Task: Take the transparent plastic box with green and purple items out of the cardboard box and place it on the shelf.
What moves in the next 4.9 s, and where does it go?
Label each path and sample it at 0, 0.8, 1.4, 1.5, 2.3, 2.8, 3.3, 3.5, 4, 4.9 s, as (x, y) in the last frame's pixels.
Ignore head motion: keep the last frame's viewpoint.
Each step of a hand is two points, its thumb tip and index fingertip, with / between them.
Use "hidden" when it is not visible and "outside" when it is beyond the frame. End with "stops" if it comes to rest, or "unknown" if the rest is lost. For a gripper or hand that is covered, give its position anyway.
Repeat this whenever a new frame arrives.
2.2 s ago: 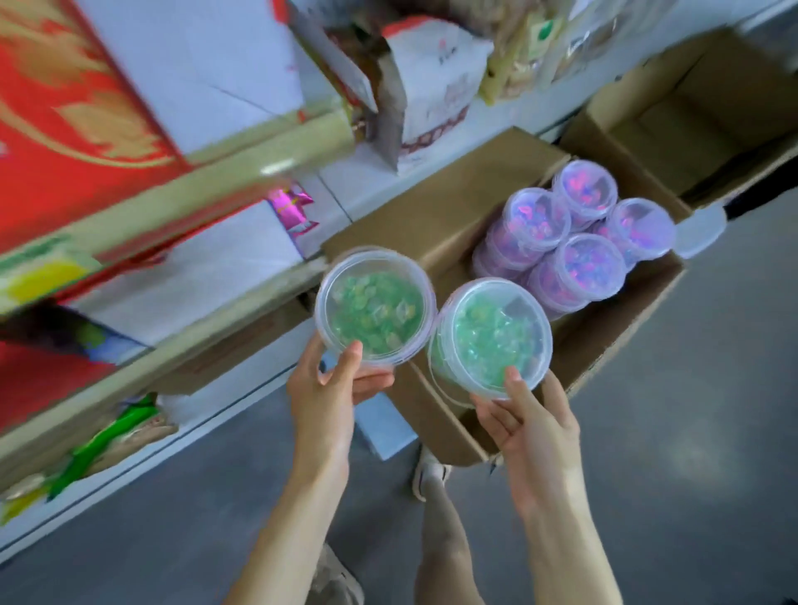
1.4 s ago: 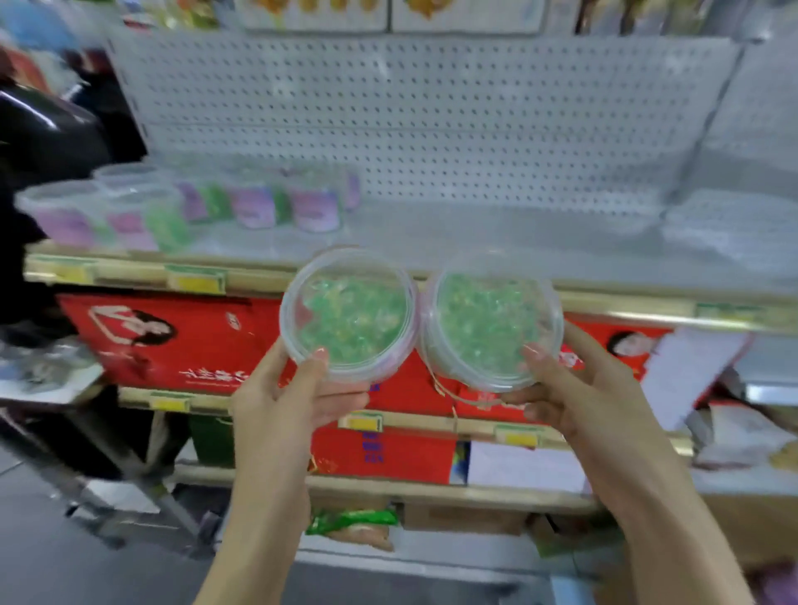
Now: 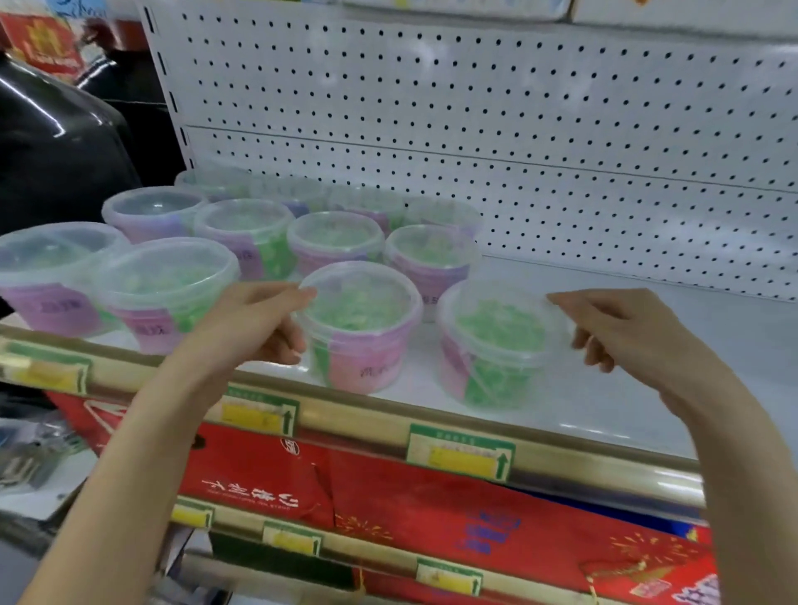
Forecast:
clear tub of green pods: (359, 324) (295, 314) (295, 316) (295, 314) (298, 314) (286, 317) stops
clear tub of green pods: (496, 343) (488, 338) (425, 338) (423, 337) (412, 336) (402, 339) stops
left hand: (311, 283)/(313, 289) (272, 345)/(320, 298) (285, 344)/(326, 295) (287, 340)/(327, 292) (301, 333)/(326, 279) (750, 597)/(751, 508) outside outside outside outside
right hand: (560, 294)/(543, 292) (446, 346)/(459, 304) (366, 353)/(402, 306) (370, 349)/(398, 310) (402, 364)/(391, 306) outside unknown

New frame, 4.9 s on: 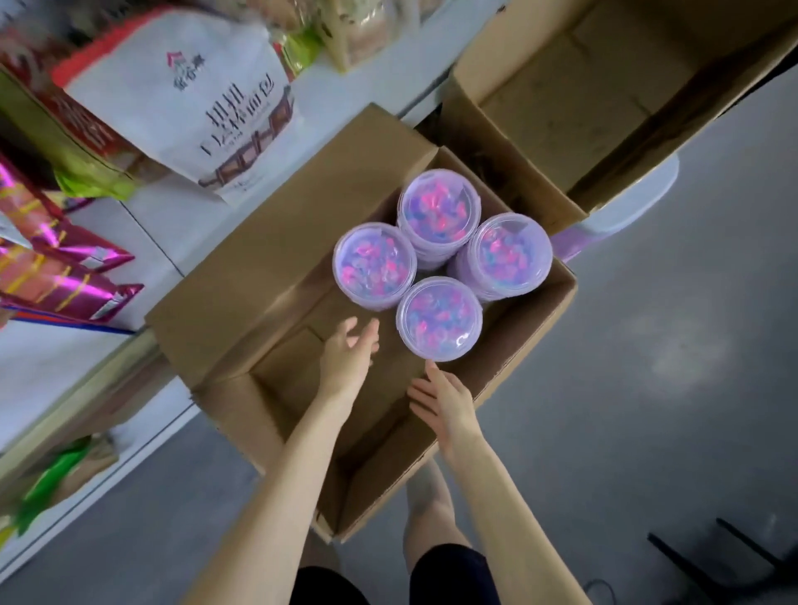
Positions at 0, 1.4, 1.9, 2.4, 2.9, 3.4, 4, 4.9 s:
clear tub of purple and pink pods: (374, 264) outside hidden hidden hidden hidden hidden hidden
clear tub of purple and pink pods: (439, 318) outside hidden hidden hidden hidden hidden hidden
left hand: (377, 321)/(359, 318) outside unknown
right hand: (425, 362)/(421, 371) outside unknown

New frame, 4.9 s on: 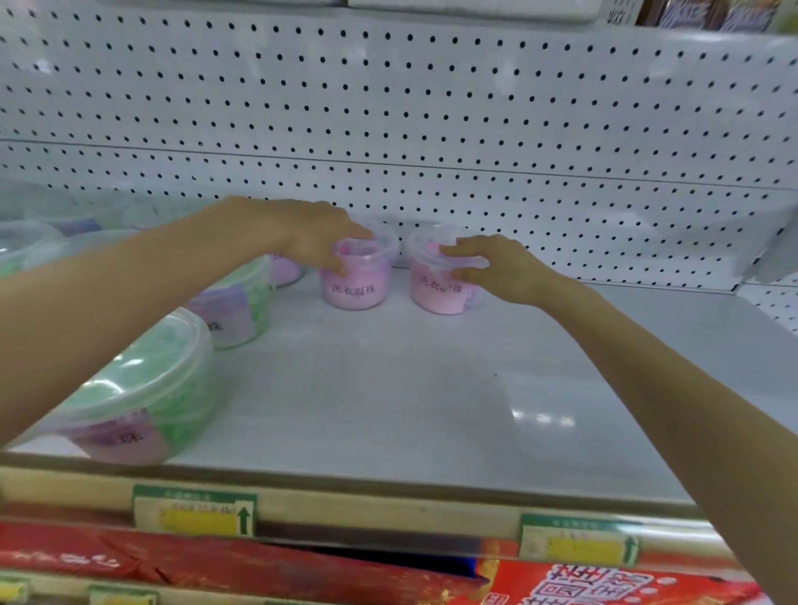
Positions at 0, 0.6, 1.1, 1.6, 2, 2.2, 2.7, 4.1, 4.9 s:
clear tub of purple and pink pods: (359, 266) (357, 255) (357, 254) (350, 248) stops
clear tub of purple and pink pods: (444, 268) (432, 259) stops
left hand: (350, 266)/(369, 243) (352, 255)/(364, 225) (358, 263)/(373, 228) (758, 441)/(736, 362) outside outside outside outside outside
right hand: (449, 269)/(441, 246) (426, 262)/(433, 249) (433, 268)/(442, 229) outside outside outside outside outside outside

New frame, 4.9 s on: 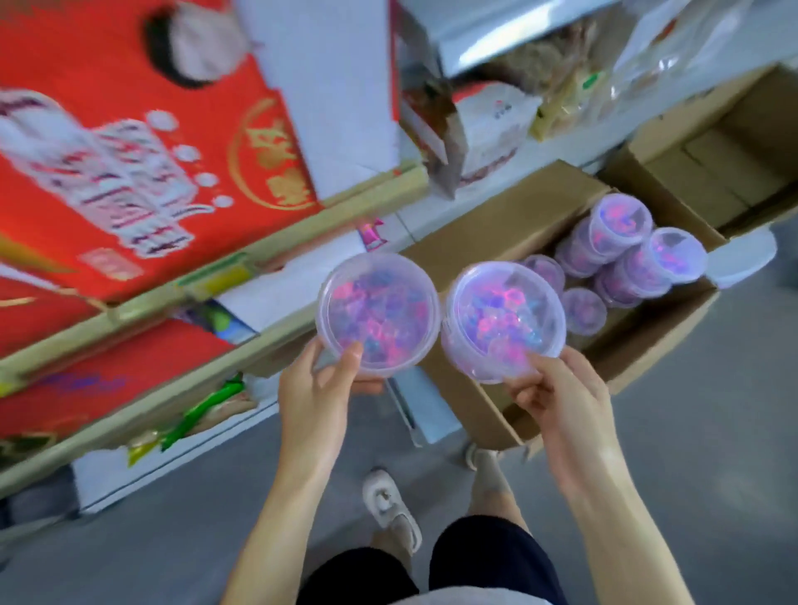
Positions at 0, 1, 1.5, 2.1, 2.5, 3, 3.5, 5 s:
clear tub of purple and pink pods: (378, 313) hidden hidden outside outside hidden outside outside
clear tub of purple and pink pods: (503, 321) hidden hidden outside outside outside outside outside

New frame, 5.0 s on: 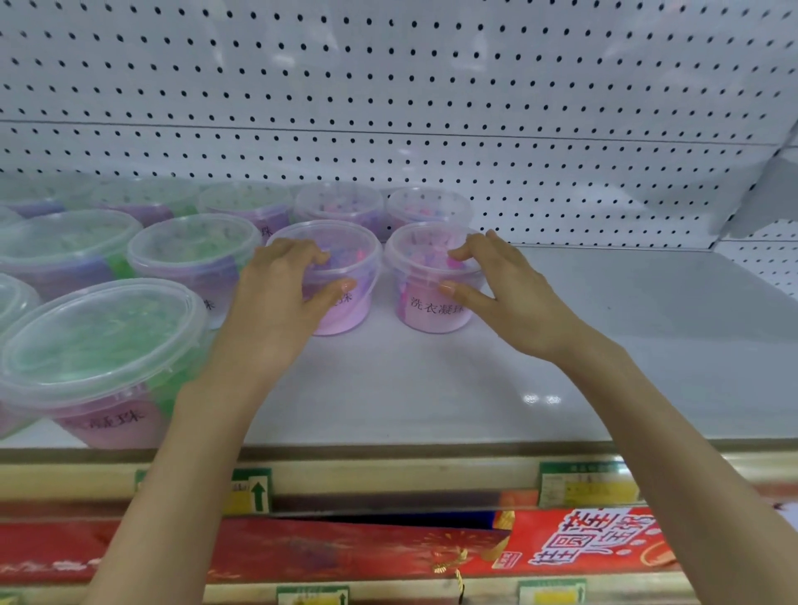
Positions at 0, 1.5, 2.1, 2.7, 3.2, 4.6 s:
clear tub of purple and pink pods: (332, 277) hidden hidden hidden hidden (320, 256)
clear tub of purple and pink pods: (435, 276) hidden hidden hidden hidden (435, 259)
left hand: (345, 287)/(326, 260) outside outside outside outside outside
right hand: (445, 281)/(451, 256) outside outside outside outside outside

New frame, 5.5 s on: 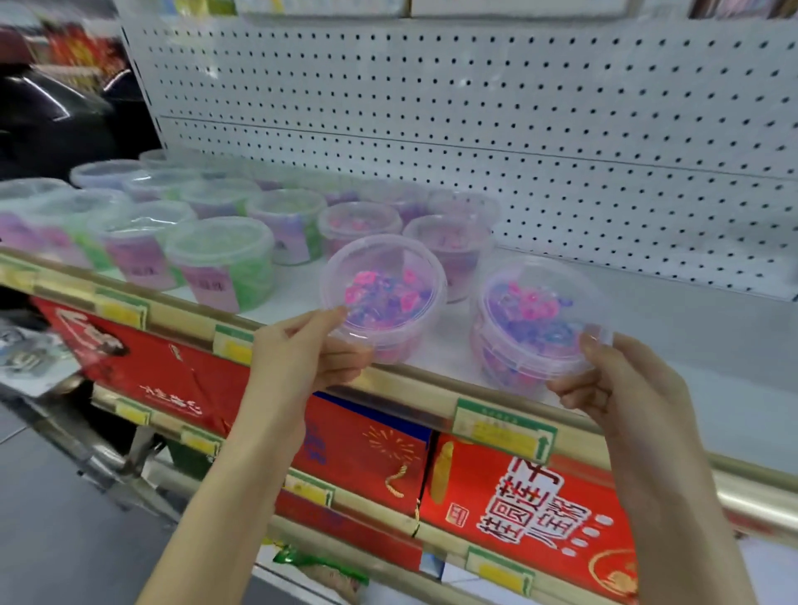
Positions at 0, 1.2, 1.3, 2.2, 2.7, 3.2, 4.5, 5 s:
clear tub of purple and pink pods: (383, 297) (341, 279) (341, 278) (309, 278) (280, 283) (264, 280) (279, 368) hidden
clear tub of purple and pink pods: (539, 324) (446, 302) (444, 301) (415, 298) (362, 302) (351, 300) (387, 377) hidden
left hand: (347, 307)/(354, 310) (361, 287)/(350, 249) (351, 292)/(352, 255) (356, 296)/(363, 251) (312, 301)/(336, 264) (293, 298)/(327, 265) outside outside
right hand: (584, 336)/(572, 327) (467, 283)/(499, 264) (446, 299)/(479, 272) (387, 299)/(427, 282) (375, 316)/(387, 303) (362, 311)/(377, 286) outside outside

